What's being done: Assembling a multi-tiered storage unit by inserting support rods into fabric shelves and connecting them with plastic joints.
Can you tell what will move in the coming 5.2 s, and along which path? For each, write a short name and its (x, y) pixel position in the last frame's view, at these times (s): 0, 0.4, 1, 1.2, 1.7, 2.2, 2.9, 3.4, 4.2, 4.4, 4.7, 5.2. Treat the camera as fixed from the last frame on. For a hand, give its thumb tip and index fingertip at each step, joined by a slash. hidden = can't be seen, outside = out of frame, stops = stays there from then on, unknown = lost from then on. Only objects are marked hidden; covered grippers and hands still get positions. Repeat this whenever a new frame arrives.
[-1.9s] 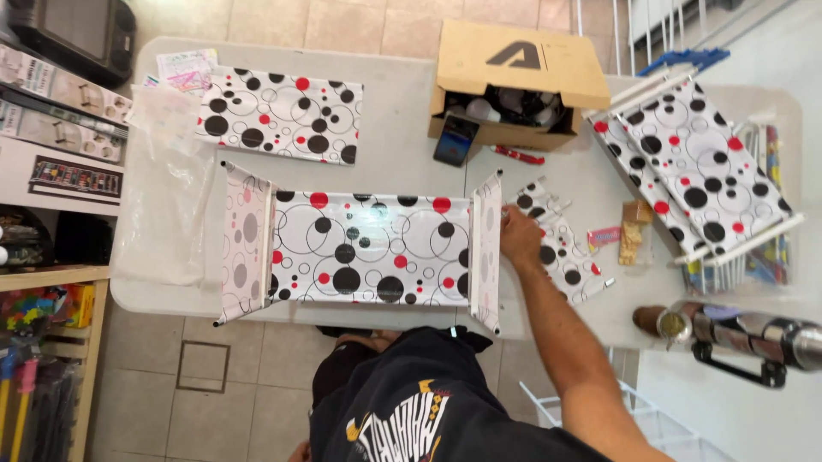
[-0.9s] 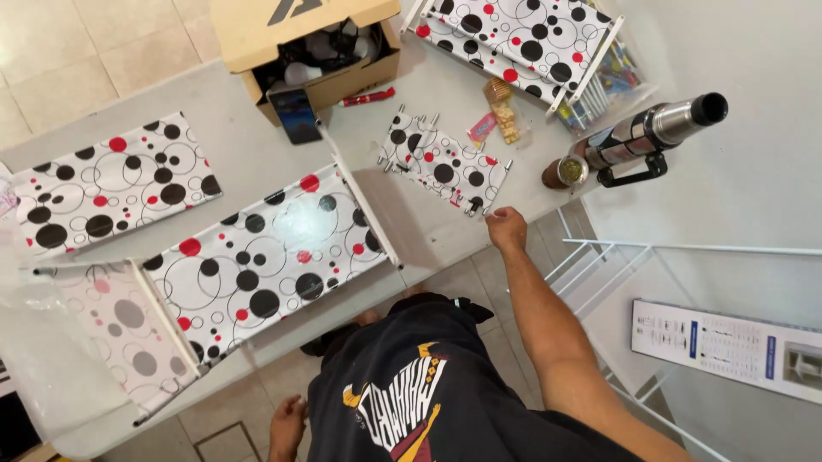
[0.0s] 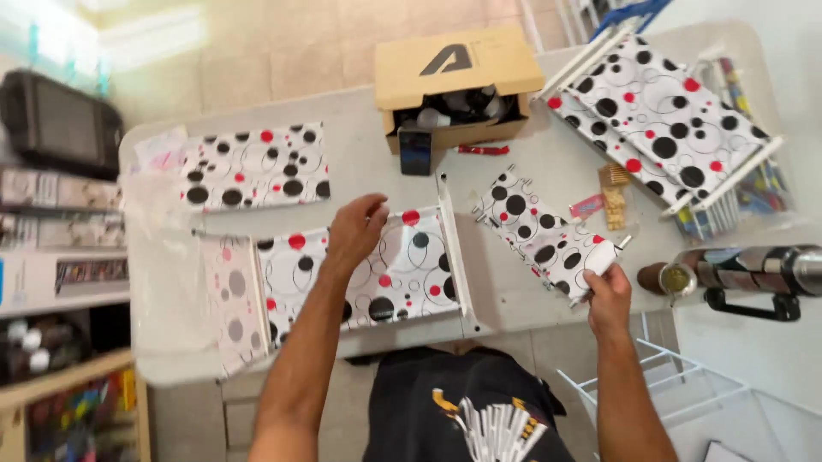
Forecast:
small polka-dot fabric side panel with metal rods: (574, 261) (609, 325) (573, 337) (661, 363) (539, 314) (489, 313) (462, 364) (542, 336) (545, 252) stops
polka-dot fabric shelf with white plastic ends: (672, 115) (672, 115) (672, 115) (672, 115) (672, 115) (672, 115) (672, 115) (672, 115) (672, 115) (667, 111) (694, 104) (678, 34)
left hand: (384, 209)/(384, 197) (413, 175)/(419, 169) (398, 167)/(405, 159) (476, 264)/(495, 206) (449, 311)/(429, 250) (409, 310)/(386, 256) (390, 349)/(396, 312) (525, 356)/(526, 325) (460, 371)/(456, 353) (439, 390)/(433, 376) (405, 395)/(402, 379) (336, 391)/(347, 355)
right hand: (585, 271)/(590, 265) (626, 350)/(645, 340) (606, 385)/(627, 364) (797, 439)/(796, 427) (632, 317)/(637, 291) (564, 309)/(552, 231) (540, 374)/(544, 297) (570, 337)/(579, 323) (704, 187)/(715, 194) (710, 181)/(718, 187) (755, 156)/(771, 151) outside

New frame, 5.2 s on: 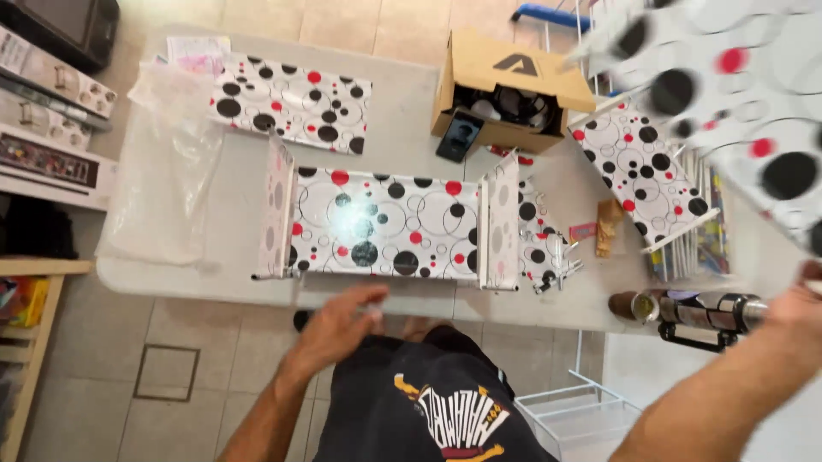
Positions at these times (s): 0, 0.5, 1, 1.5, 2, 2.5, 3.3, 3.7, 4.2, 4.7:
polka-dot fabric shelf with white plastic ends: (732, 96) (477, 160) (515, 253) (346, 214) (331, 210) (341, 210) (275, 190) (329, 186) (334, 187) (277, 179)
partly assembled polka-dot rack with upright side panels: (385, 226) (385, 226) (385, 226) (344, 237) (354, 242) (351, 249) (332, 228) (336, 223) stops
left hand: (378, 317)/(383, 292) (304, 242)/(294, 208) (369, 292)/(387, 251) (238, 140)/(255, 127) (271, 142)/(283, 136) (283, 145)/(296, 144) (246, 293)/(259, 270) (254, 290)/(261, 278) stops
right hand: outside (635, 214)/(643, 194) (367, 192)/(404, 152) (254, 119)/(259, 124) (268, 120)/(270, 127) (266, 127)/(269, 130) (312, 275)/(299, 298) (341, 274)/(332, 275) (346, 277)/(340, 275) (324, 270)/(318, 268)

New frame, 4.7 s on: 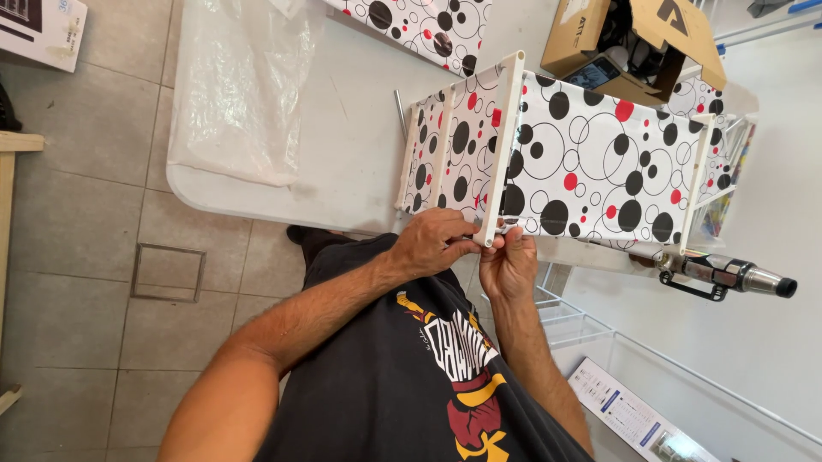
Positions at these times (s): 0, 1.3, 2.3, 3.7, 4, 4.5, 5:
polka-dot fabric shelf with white plastic ends: (606, 163) (587, 155) (583, 181) (637, 181) (633, 174) (625, 179) (628, 179)
partly assembled polka-dot rack with upright side panels: (457, 151) (440, 126) (579, 231) (561, 191) (544, 178) (534, 176) (542, 175)
left hand: (483, 246)/(476, 234) (458, 225)/(433, 213) (657, 183)/(646, 152) (664, 153)/(651, 135) (669, 136)/(655, 119) (665, 136)/(655, 117) (673, 141)/(651, 124)
right hand: (519, 228)/(510, 224) (480, 270)/(475, 257) (613, 163)/(606, 157) (553, 247)/(551, 232) (519, 243)/(530, 238) (514, 237)/(523, 235) (522, 236)/(529, 237)

